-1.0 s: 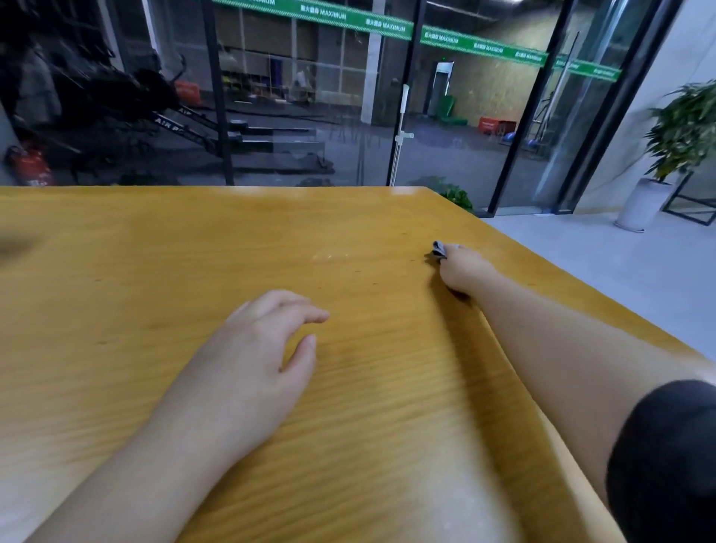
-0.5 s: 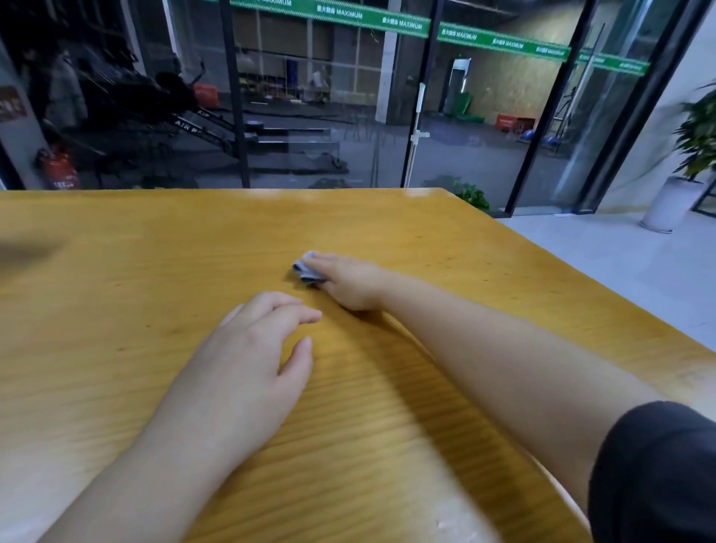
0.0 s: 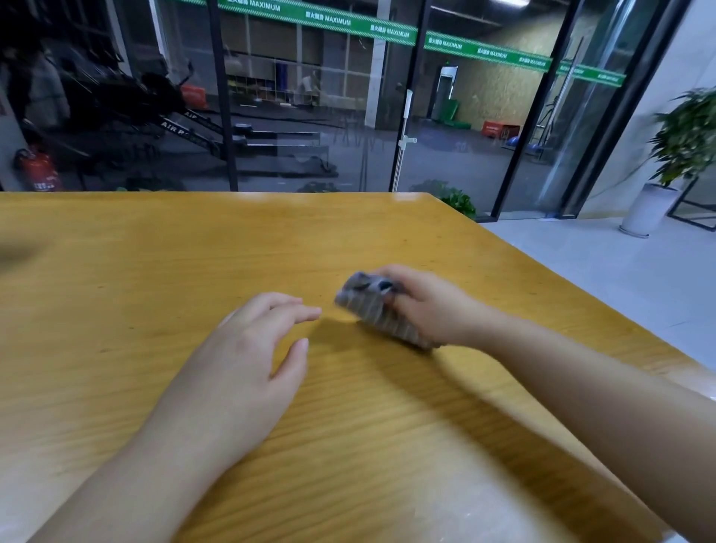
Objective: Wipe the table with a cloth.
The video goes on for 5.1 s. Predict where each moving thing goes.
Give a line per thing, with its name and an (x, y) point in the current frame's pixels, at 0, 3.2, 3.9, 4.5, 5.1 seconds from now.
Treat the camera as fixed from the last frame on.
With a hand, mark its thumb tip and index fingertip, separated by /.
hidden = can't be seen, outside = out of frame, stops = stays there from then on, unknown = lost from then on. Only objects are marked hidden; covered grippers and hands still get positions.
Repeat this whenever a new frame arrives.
gray cloth: (375, 305) (351, 253) (416, 250) (199, 387) (352, 269)
left hand: (307, 337)/(329, 312) (358, 325)/(351, 294) (250, 309)/(259, 268) (146, 271)/(156, 238) outside/(20, 316)
right hand: (385, 289)/(359, 284) (363, 263)/(352, 245) (417, 251)/(417, 255) (244, 402)/(201, 378) (358, 274)/(367, 271)

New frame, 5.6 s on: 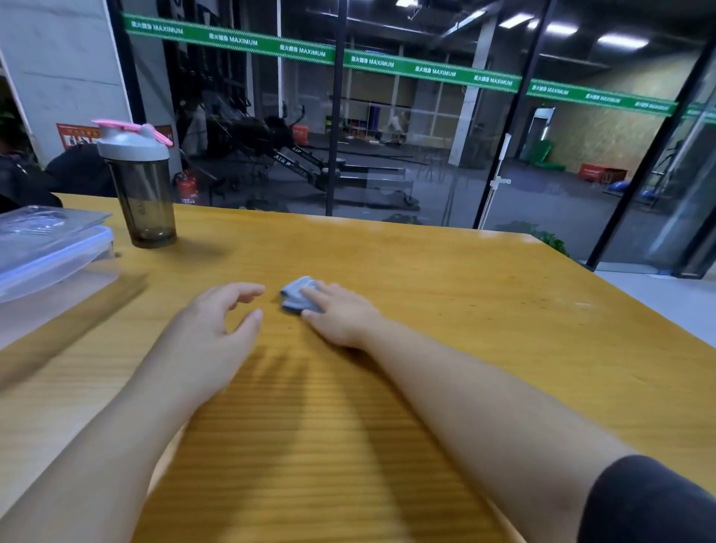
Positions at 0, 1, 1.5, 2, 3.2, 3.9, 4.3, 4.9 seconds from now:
gray cloth: (300, 296) (468, 313) (352, 339) (384, 471) (495, 460) (472, 315) (442, 281) (387, 258)
left hand: (256, 305)/(265, 281) (255, 313)/(269, 298) (271, 320)/(285, 300) (326, 351)/(339, 327) (310, 344)/(325, 327) (314, 340)/(336, 327) (333, 289)/(347, 271) (314, 312)/(326, 300)
right hand: (304, 308)/(302, 285) (475, 304)/(476, 299) (356, 355)/(352, 320) (408, 496)/(370, 433) (504, 500)/(475, 431) (473, 324)/(473, 307) (450, 288)/(451, 278) (388, 269)/(382, 265)

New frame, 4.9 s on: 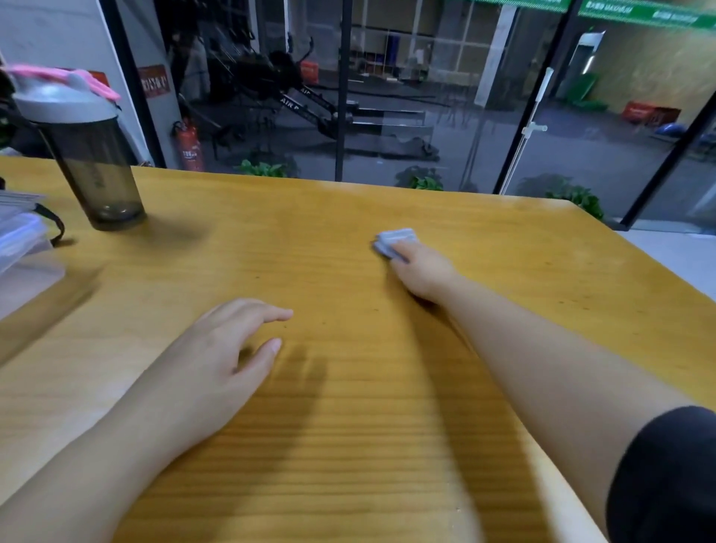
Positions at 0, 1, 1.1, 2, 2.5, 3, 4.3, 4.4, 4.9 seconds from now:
gray cloth: (395, 243) (304, 286) (332, 257) (462, 214) (337, 203) (307, 202) (298, 229) (339, 199) (341, 198)
left hand: (287, 345)/(303, 327) (280, 348)/(298, 326) (284, 342)/(299, 329) (278, 337)/(289, 317) (270, 336)/(290, 316) (264, 332)/(282, 308) (240, 318)/(262, 298) (238, 319)/(262, 298) (240, 319)/(267, 294)
right hand: (395, 257)/(388, 250) (328, 275)/(302, 275) (358, 248)/(331, 241) (448, 222)/(449, 224) (348, 216)/(338, 204) (329, 184)/(316, 181) (311, 210)/(301, 220) (350, 187)/(340, 196) (336, 209)/(345, 199)

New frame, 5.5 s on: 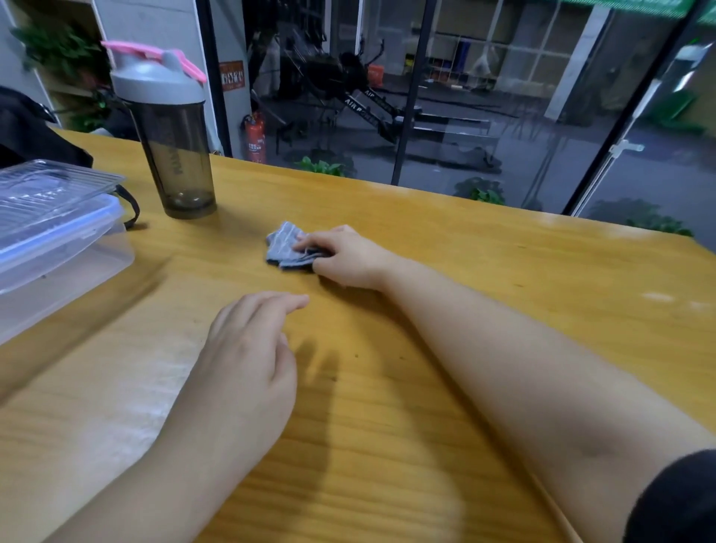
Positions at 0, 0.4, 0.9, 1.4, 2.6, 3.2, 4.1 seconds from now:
gray cloth: (292, 247) (319, 367) (380, 227) (292, 271) outside outside outside
left hand: (279, 332)/(316, 295) (266, 316)/(289, 270) (254, 317)/(270, 268) (247, 322)/(258, 266) (403, 396)/(426, 352) (440, 434)/(466, 384) outside
right hand: (318, 260)/(291, 245) (333, 389)/(309, 361) (393, 226)/(380, 211) (310, 290)/(293, 259) outside outside outside

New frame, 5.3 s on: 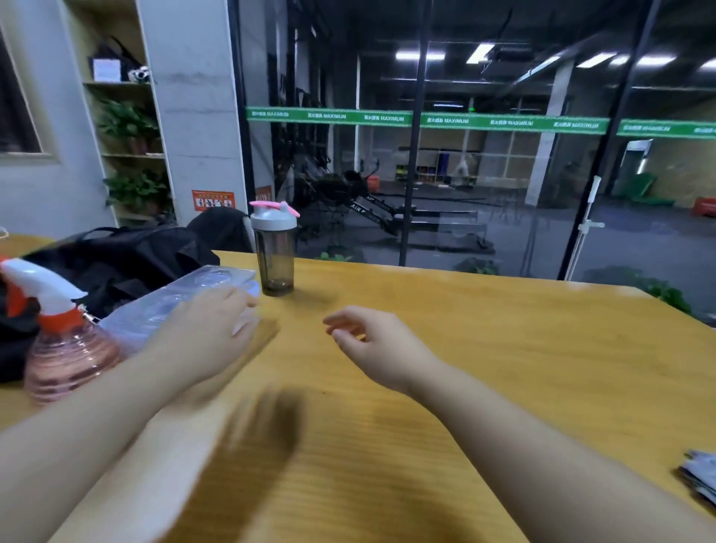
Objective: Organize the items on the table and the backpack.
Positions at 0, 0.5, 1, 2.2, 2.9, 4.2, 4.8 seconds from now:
clear plastic box with blue-rimmed lid: (185, 308) (185, 308) (194, 330) (396, 304) (492, 291) (510, 275) (510, 275)
clear ribbed tray with heart cutouts: (196, 290) (196, 290) (199, 296) (382, 275) (475, 274) (470, 272) (481, 265)
left hand: (254, 317)/(257, 300) (204, 293)/(187, 275) (181, 298)/(144, 292) (395, 281)/(356, 277) (486, 301)/(475, 275) (476, 291)/(473, 288) (486, 286)/(486, 281)
right hand: (332, 327)/(318, 317) (225, 342)/(234, 315) (217, 334)/(227, 322) (420, 297)/(409, 294) (514, 287)/(500, 288) (500, 286)/(504, 283) (501, 288)/(499, 289)

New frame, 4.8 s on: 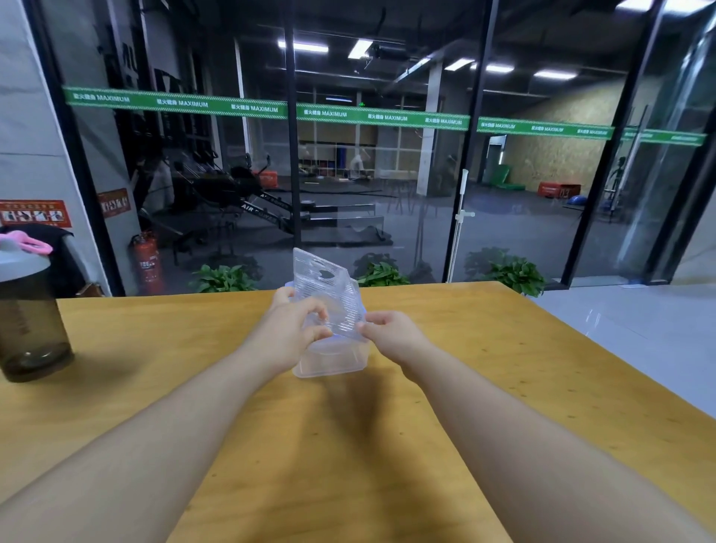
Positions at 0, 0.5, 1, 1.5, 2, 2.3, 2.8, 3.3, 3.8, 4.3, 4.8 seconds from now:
clear ribbed tray with heart cutouts: (329, 294) (350, 281) (387, 290) (399, 296) (409, 302) (410, 325) (389, 330) (389, 336) (389, 339) stops
left hand: (329, 328)/(328, 321) (353, 319)/(359, 313) (373, 317)/(356, 271) (390, 323)/(385, 304) (368, 304)/(359, 298) (353, 319)/(338, 300) (360, 323)/(341, 301) (361, 323)/(341, 300) (360, 323)/(338, 309) (354, 329)/(335, 289) (194, 346)/(168, 305)
right hand: (351, 324)/(354, 320) (373, 306)/(372, 322) (417, 301)/(406, 293) (414, 308)/(422, 291) (426, 316)/(427, 309) (419, 332)/(443, 324) (394, 333)/(408, 334) (400, 342)/(411, 346) (399, 343)/(412, 352) (389, 331)/(388, 312) (257, 346)/(282, 302)

